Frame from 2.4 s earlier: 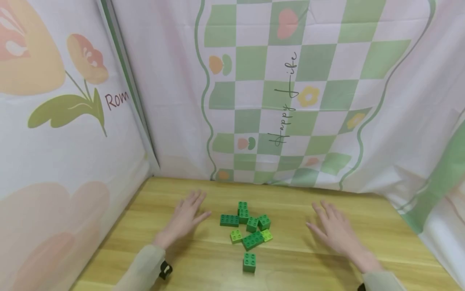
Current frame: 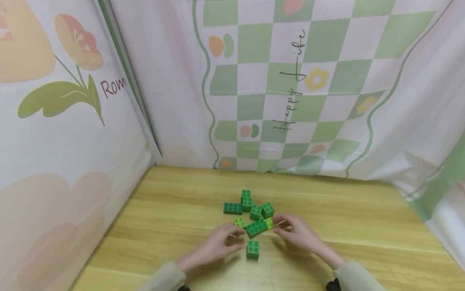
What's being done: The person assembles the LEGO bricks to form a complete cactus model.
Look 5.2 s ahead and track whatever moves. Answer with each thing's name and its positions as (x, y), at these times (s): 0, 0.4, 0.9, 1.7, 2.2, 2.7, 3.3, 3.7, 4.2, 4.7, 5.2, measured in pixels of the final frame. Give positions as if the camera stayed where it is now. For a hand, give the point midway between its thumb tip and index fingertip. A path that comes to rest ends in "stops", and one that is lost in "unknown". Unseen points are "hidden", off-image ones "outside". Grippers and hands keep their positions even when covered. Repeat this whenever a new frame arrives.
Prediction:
long green brick: (256, 228) (257, 227) (256, 227) (256, 230) (255, 231) (254, 232) (255, 232) (256, 231) (259, 231) (263, 230) (265, 232)
left hand: (255, 241) (258, 244) (260, 246) stops
right hand: (282, 225) (277, 226) (273, 223) (274, 228) (272, 231) (269, 232) (268, 234) (270, 233) (274, 230) (277, 232) (281, 234)

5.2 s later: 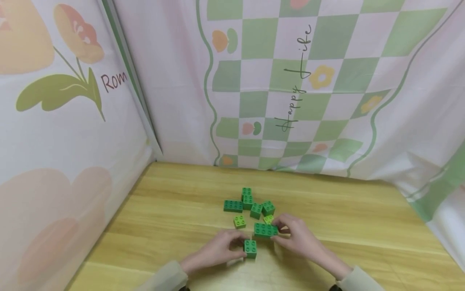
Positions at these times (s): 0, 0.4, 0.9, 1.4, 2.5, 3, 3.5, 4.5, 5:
long green brick: (266, 230) (266, 234) (262, 240) (259, 243) stops
right hand: (281, 233) (281, 236) (277, 243) (273, 245) (270, 245) stops

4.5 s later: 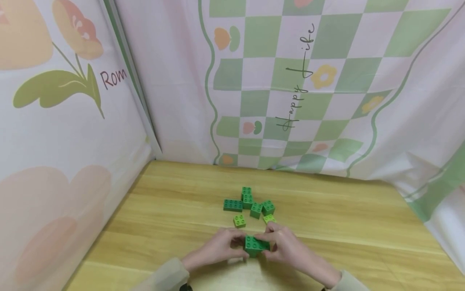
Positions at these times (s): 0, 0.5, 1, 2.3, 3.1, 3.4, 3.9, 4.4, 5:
right hand: (268, 244) (268, 243) (268, 244) (269, 228) (256, 221) stops

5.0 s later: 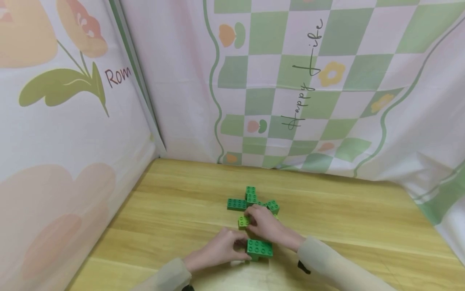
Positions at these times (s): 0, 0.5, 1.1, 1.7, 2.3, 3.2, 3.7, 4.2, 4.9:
lime square brick: (244, 221) (250, 219) (255, 224) (257, 235) (255, 241) stops
right hand: (256, 221) (263, 218) (267, 226) (269, 236) (268, 243) (266, 244) stops

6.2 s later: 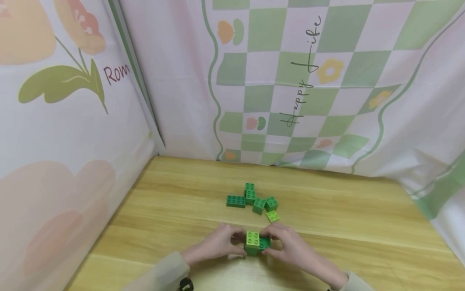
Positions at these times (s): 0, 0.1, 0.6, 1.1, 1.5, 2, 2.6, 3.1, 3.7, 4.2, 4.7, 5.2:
long dark green brick: (236, 201) (236, 201) (236, 201) (236, 201) (237, 202) (237, 201) (236, 201) (231, 199) (231, 205) (236, 210) (241, 219) (246, 226)
left hand: (259, 247) (257, 244) (248, 209) (248, 197) (249, 199) (249, 200) (247, 201) (243, 199) (243, 204) (248, 210) (254, 220) (258, 227)

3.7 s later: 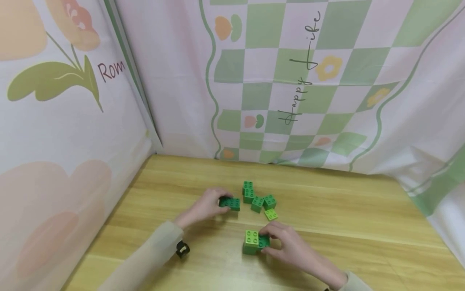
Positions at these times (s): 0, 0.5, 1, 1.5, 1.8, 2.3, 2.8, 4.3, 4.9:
long dark green brick: (230, 204) (234, 209) (240, 218) (245, 225) (245, 228) (246, 230) (246, 231) stops
left hand: (241, 203) (246, 208) (253, 219) (257, 226) (257, 230) (258, 232) stops

